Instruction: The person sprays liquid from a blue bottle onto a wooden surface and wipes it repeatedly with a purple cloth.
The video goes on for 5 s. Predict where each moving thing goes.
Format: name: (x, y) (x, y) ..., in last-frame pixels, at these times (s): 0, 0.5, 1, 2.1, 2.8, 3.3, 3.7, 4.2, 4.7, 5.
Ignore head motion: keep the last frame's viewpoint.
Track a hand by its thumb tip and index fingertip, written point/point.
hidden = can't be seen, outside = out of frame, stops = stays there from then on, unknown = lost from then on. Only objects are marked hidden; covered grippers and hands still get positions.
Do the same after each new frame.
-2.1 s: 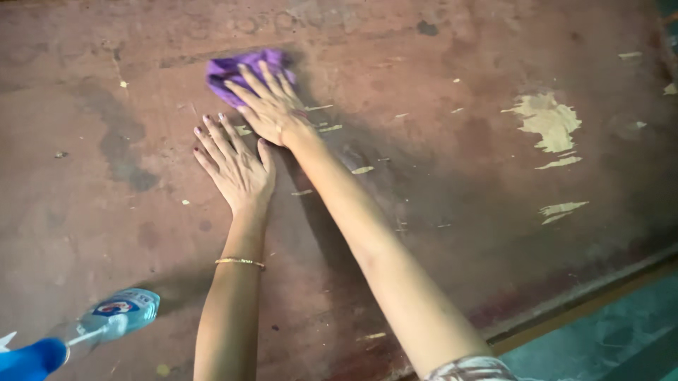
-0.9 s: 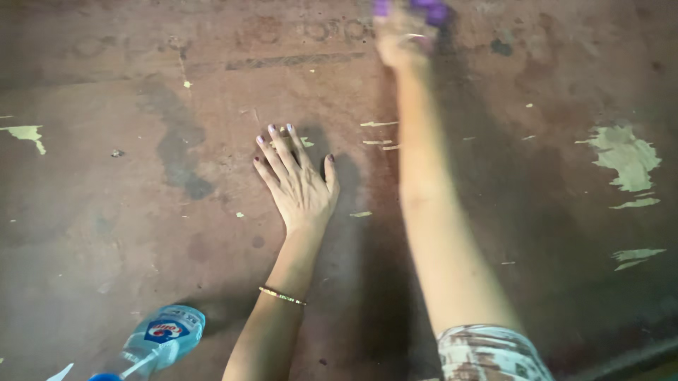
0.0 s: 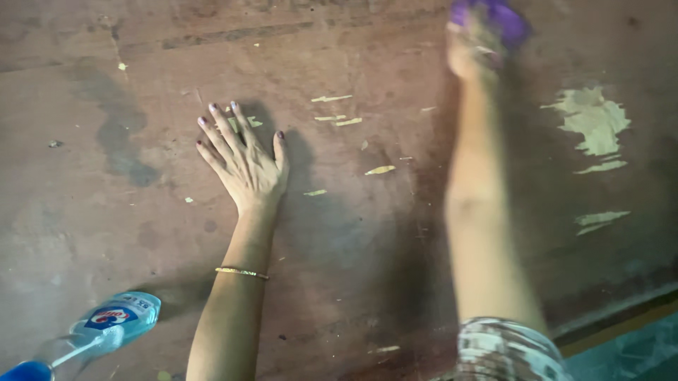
purple cloth: (490, 21) (309, 192) (509, 188) (489, 252) (443, 268) (475, 232) (524, 213) (549, 197) (533, 263) (450, 307)
blue spray bottle: (85, 339) (85, 339) (85, 339) (85, 339) outside outside (582, 317) (581, 295) (453, 273) (420, 242)
left hand: (280, 136)/(229, 105) (273, 134)/(226, 105) (279, 135)/(228, 108) (209, 276)/(104, 295) (318, 362)/(297, 351) (500, 330)/(469, 310) (568, 293)/(531, 277) (564, 269)/(531, 260) (442, 240)/(415, 215) (416, 228)/(373, 204)
right hand: (441, 26)/(458, 5) (308, 243)/(291, 213) (472, 219)/(487, 189) (464, 280)/(465, 249) (429, 294)/(425, 269) (510, 236)/(498, 222) (564, 210)/(545, 198) (584, 189)/(566, 181) (523, 264)/(523, 253) (461, 332)/(453, 321)

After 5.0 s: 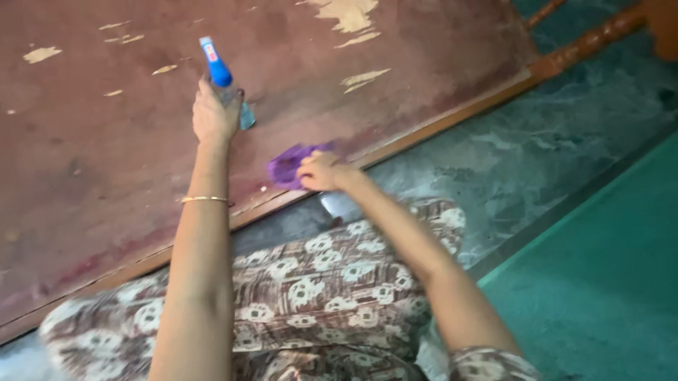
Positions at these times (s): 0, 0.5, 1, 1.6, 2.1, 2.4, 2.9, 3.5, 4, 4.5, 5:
purple cloth: (297, 166) (357, 146) (395, 132) (414, 129) (385, 149) (466, 107) (401, 139) (464, 115) (536, 83) (527, 87) (419, 105)
blue spray bottle: (229, 89) (258, 98) stops
left hand: (243, 92)/(203, 72) (297, 178)/(271, 158) (302, 178)/(276, 159) (355, 162)/(330, 142) (357, 164)/(332, 144) (358, 165)/(332, 145) (395, 139)/(372, 113) (388, 130)/(367, 102) (388, 132)/(367, 105) (386, 135)/(365, 108) (378, 131)/(360, 105)
right hand: (305, 182)/(303, 178) (346, 168)/(351, 157) (405, 146)/(395, 144) (423, 143)/(419, 140) (392, 165)/(384, 163) (472, 112)/(467, 111) (408, 151)/(400, 150) (467, 133)/(461, 131) (529, 97)/(536, 90) (512, 106)/(519, 91) (405, 127)/(413, 108)

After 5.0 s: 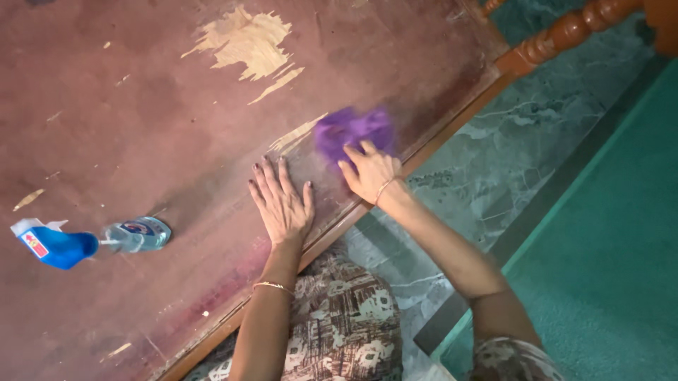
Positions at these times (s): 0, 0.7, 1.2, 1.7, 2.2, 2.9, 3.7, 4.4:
purple cloth: (355, 134) (363, 97) (348, 92) (218, 208) (289, 113) (285, 109) (346, 41) (257, 57)
blue spray bottle: (100, 240) (100, 240) (100, 240) (100, 240) (47, 171) outside stops
left hand: (309, 184)/(278, 158) (313, 182)/(281, 154) (318, 183)/(279, 154) (227, 211)/(199, 187) (138, 166)/(64, 156) (99, 166)/(24, 174) (163, 173)/(105, 153) (167, 174)/(98, 154)
right hand: (343, 167)/(349, 137) (352, 115)/(370, 77) (333, 107)/(347, 77) (220, 251)/(197, 201) (273, 126)/(274, 91) (269, 125)/(270, 89) (310, 64)/(317, 44) (238, 72)/(237, 54)

